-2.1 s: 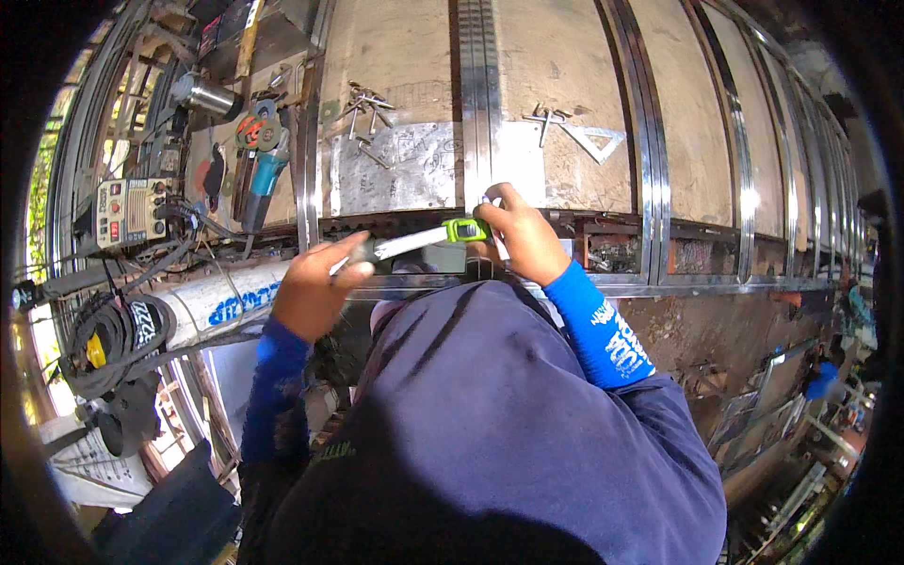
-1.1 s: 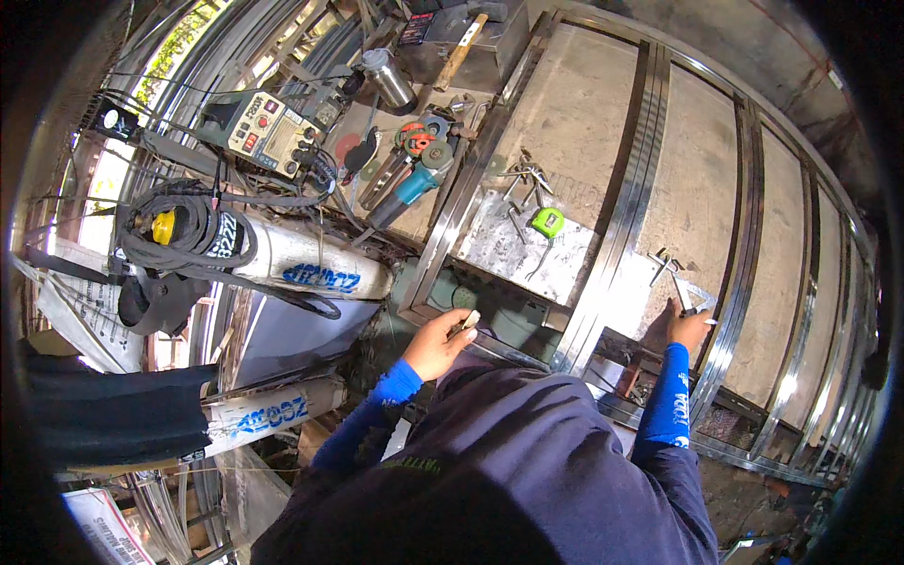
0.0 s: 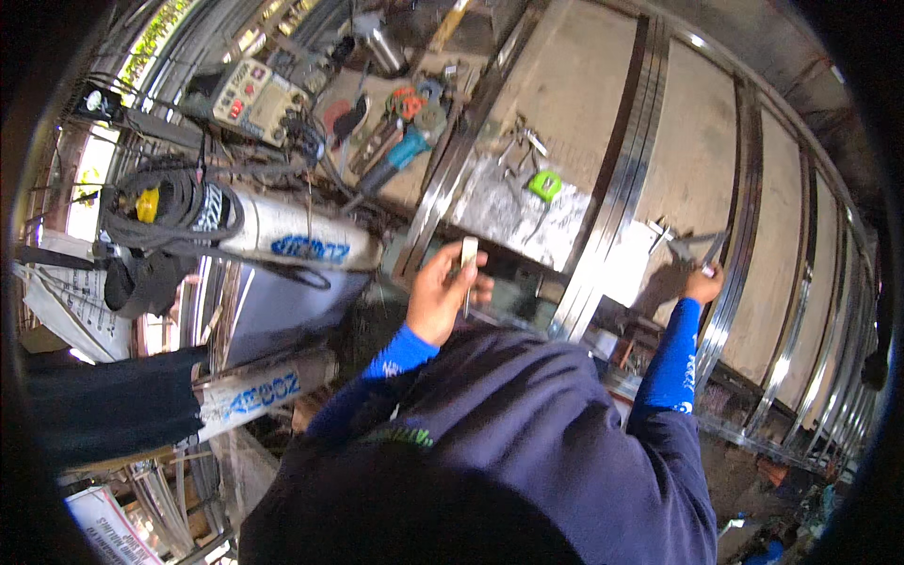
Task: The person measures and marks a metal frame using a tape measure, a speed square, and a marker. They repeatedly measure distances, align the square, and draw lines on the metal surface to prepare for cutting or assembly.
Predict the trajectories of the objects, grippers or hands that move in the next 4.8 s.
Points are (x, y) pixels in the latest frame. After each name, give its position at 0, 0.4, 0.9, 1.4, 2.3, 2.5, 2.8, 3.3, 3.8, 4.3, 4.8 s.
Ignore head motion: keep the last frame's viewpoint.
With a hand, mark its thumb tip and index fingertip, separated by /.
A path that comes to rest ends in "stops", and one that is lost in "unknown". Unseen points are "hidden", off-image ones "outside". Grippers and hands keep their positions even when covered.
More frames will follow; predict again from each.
metal speed square: (702, 250) (617, 309) (556, 336) (546, 345) (542, 342) (544, 345) (542, 344) (541, 347) (548, 348) (559, 335) (560, 334)
white marker with black end: (705, 270) (682, 307) (626, 341) (619, 348) (615, 351) (617, 354) (613, 352) (611, 354) (617, 351) stops
small metal hinge piece: (468, 260) (538, 269) (577, 296) (574, 304) (568, 305) (570, 306) (569, 307) (568, 311) (573, 315) (582, 321) (590, 309)
left hand: (471, 267)/(474, 247) (520, 290)/(540, 238) (565, 332)/(580, 281) (565, 361)/(560, 279) (557, 339)/(553, 332) (560, 341)/(556, 329) (558, 341)/(558, 327) (557, 349)/(556, 333) (557, 346)/(548, 308) (552, 384)/(561, 350) (573, 328)/(569, 324)
right hand: (697, 256)/(713, 263) (659, 286)/(660, 267) (589, 319)/(598, 287) (584, 325)/(580, 311) (581, 326)/(579, 315) (584, 330)/(581, 320) (583, 325)/(578, 318) (581, 329)/(576, 323) (583, 329)/(580, 324) (594, 322)/(595, 320) (596, 323)/(599, 317)

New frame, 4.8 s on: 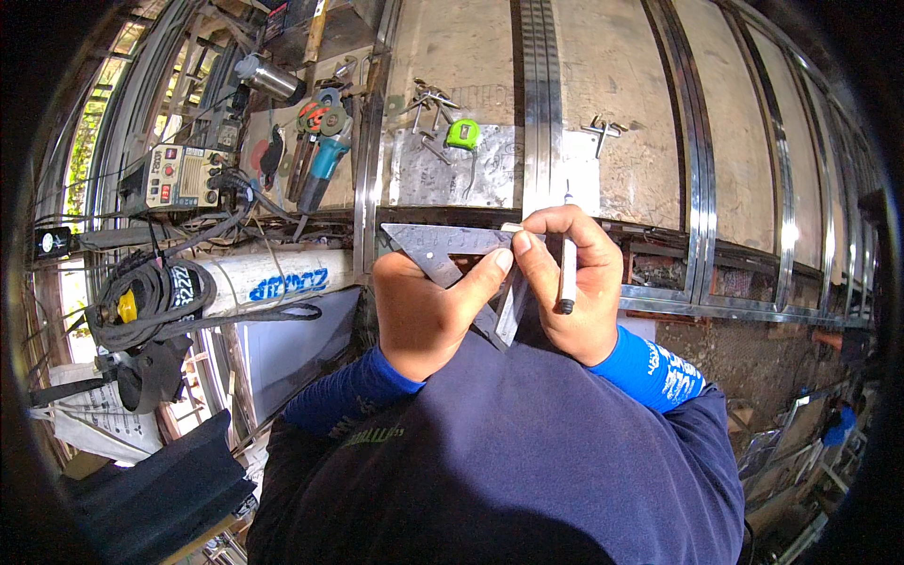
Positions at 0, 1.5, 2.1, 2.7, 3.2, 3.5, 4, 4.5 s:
metal speed square: (463, 266) (472, 272) (472, 272) (478, 265) (481, 250) (481, 256) (454, 246) (545, 178)
white marker with black end: (568, 263) hidden (612, 263) (599, 245) (550, 250) (610, 195) (608, 164) (576, 197)
small metal hinge piece: (510, 229) (517, 240) (514, 239) (512, 231) (499, 223) (576, 187) (647, 157) (647, 157)
left hand: (497, 255)/(495, 253) (500, 265)/(498, 264) (499, 263)/(496, 263) (496, 254)/(494, 249) (497, 235)/(502, 234) (474, 219)/(485, 203) (418, 217)/(444, 209) (443, 195)/(440, 191)

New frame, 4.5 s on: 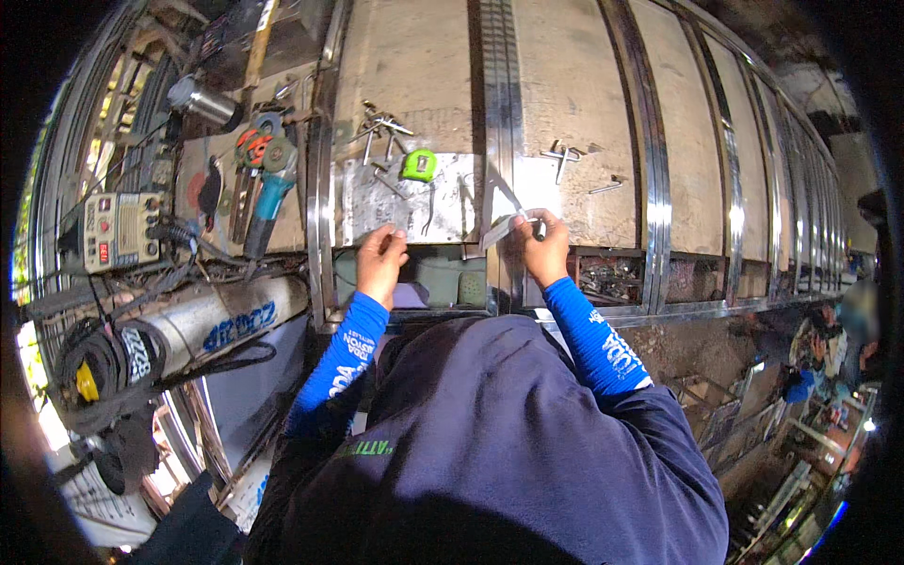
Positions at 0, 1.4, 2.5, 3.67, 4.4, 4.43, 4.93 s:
green tape measure: (418, 165) (497, 263) (500, 300) (547, 294) (520, 304) (522, 302) (533, 306)
white marker with black end: (538, 227) (517, 268) (526, 309) (574, 308) (566, 317) (566, 315) (574, 320)
small metal hinge piece: (387, 181) (384, 186) (439, 317) (491, 333) (485, 348) stops
left hand: (401, 233)/(397, 227) (408, 190)/(390, 185) (437, 284)/(445, 280) (482, 341)/(502, 323) (479, 349)/(499, 334) (479, 350)/(500, 335) (481, 357)/(505, 326)
right hand: (516, 219)/(524, 220) (491, 273)/(480, 253) (508, 329)/(485, 280) (559, 323)/(537, 289) (541, 354)/(536, 299) (542, 351)/(537, 298) (550, 355)/(538, 308)

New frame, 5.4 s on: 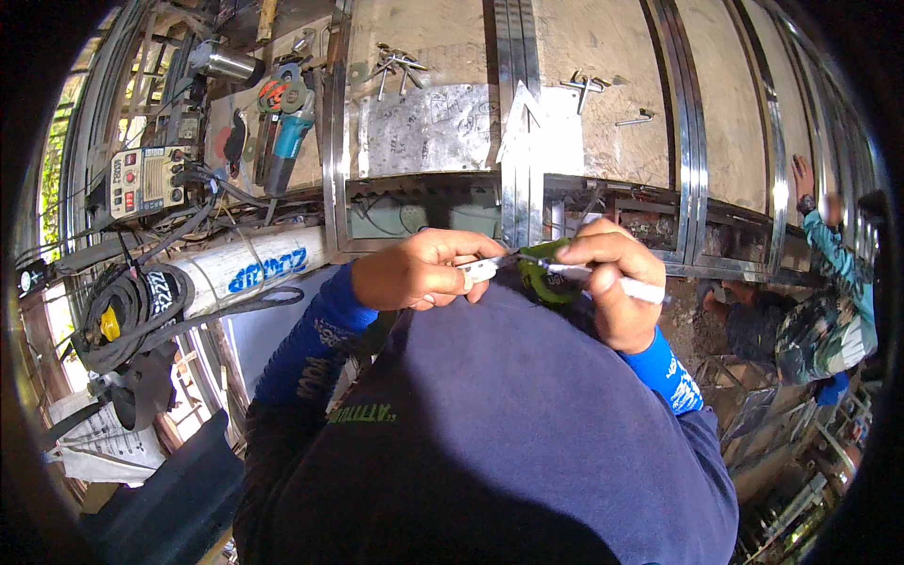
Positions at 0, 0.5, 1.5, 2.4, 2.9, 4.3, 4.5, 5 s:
green tape measure: (548, 271) (549, 264) (540, 261) (535, 262) (536, 264) (587, 149) (601, 124) (604, 121)
white marker with black end: (607, 281) (576, 320) (566, 312) (567, 310) (570, 310) (600, 169) (612, 144) (554, 143)
small metal hinge piece: (476, 273) (477, 279) (476, 279) (475, 280) (476, 280) (440, 232) (430, 222) (415, 197)
left hand: (468, 286)/(505, 263) (469, 294)/(506, 267) (472, 295)/(502, 268) (473, 296)/(503, 269) (473, 295)/(505, 269) (460, 246)/(457, 224) (444, 237)/(444, 223) (414, 210)/(423, 175)
right hand: (584, 282)/(564, 255) (537, 312)/(548, 306) (527, 299)/(543, 298) (525, 297)/(544, 299) (526, 296)/(545, 297) (573, 162)/(585, 141) (598, 135)/(608, 115) (532, 137)/(557, 134)

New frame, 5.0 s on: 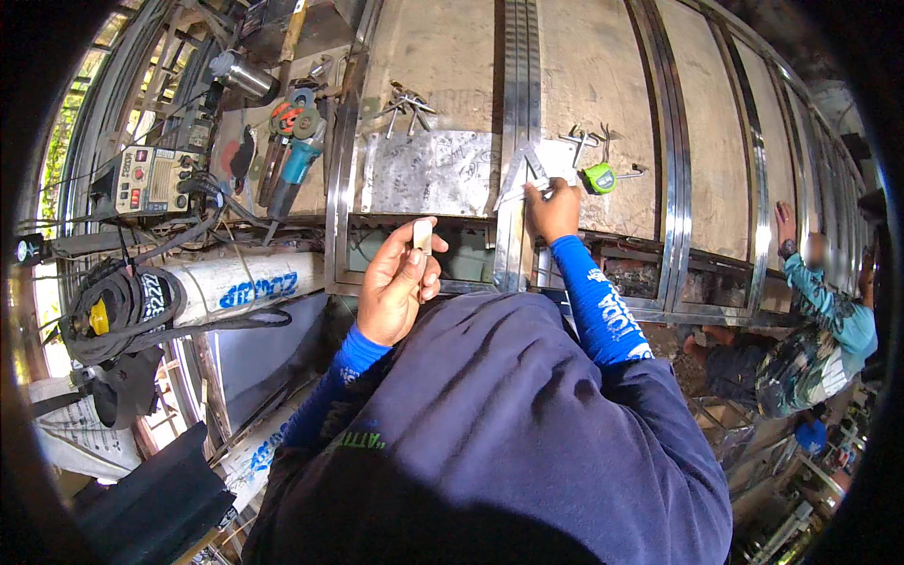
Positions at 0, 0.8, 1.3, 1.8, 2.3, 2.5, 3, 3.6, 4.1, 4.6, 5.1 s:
metal speed square: (523, 174) (448, 274) (448, 265) (447, 273) (450, 268) (452, 266) (454, 271) (456, 264) (445, 255) (463, 262) (462, 262)
white marker with black end: (548, 194) (541, 248) (549, 259) (545, 259) (547, 261) (548, 260) (548, 264) (549, 261) (615, 206) (591, 243) (582, 240)
small metal hinge piece: (421, 239) (470, 249) (478, 241) (479, 215) (483, 214) (484, 213) (485, 216) (489, 214) (473, 215) (488, 227) (488, 227)
left hand: (419, 251)/(429, 219) (390, 264)/(468, 208) (472, 269)/(463, 222) (472, 252)/(469, 220) (474, 243)/(477, 228) (474, 247)/(472, 225) (474, 250)/(471, 230) (478, 245)/(475, 219) (466, 230)/(471, 227) (478, 243)/(480, 236) (481, 246)/(482, 232)
right hand: (528, 186)/(552, 185) (499, 240)/(488, 233) (503, 249)/(497, 224) (498, 246)/(492, 216) (502, 245)/(495, 217) (504, 243)/(496, 218) (508, 248)/(496, 223) (508, 244)/(498, 221) (615, 198)/(592, 164) (551, 231)/(545, 227) (538, 231)/(534, 228)

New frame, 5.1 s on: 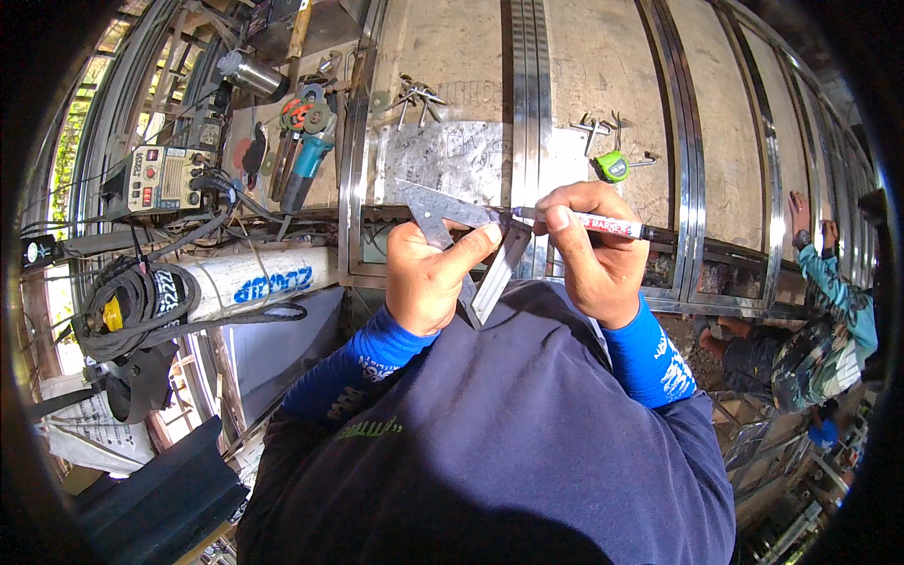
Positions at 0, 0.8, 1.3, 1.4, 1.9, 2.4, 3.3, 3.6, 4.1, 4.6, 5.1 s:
green tape measure: (610, 167) (610, 167) (610, 167) (610, 167) (610, 167) (610, 167) (610, 167) (610, 167) (602, 160) (627, 168) (565, 197)
metal speed square: (468, 240) (472, 242) (472, 241) (473, 241) (472, 241) (486, 241) (469, 228) (429, 209) (429, 147) (433, 158) (433, 158)
white marker with black end: (593, 223) (611, 239) (587, 244) (588, 243) (597, 252) (575, 222) (638, 173) (657, 161) hidden hidden hidden
small metal hinge piece: (499, 213) (507, 216) (508, 217) (508, 217) (508, 218) (520, 217) (651, 157) (632, 146) stops
left hand: (491, 232)/(493, 219) (493, 235)/(497, 226) (494, 237)/(496, 229) (496, 237)/(497, 228) (496, 238)/(498, 230) (498, 234)/(505, 224) (460, 216)/(470, 210) (414, 198)/(418, 196) (427, 153)/(416, 148) (419, 96)/(408, 96) (393, 85)/(397, 65)
right hand: (548, 215)/(544, 212) (578, 231)/(575, 220) (558, 235)/(557, 223) (558, 235)/(558, 223) (569, 244)/(571, 233) (541, 213)/(530, 197) (629, 163)/(635, 166) (640, 154)/(646, 152) (601, 181)/(609, 152) (665, 182)/(627, 162) (574, 196)/(554, 202)

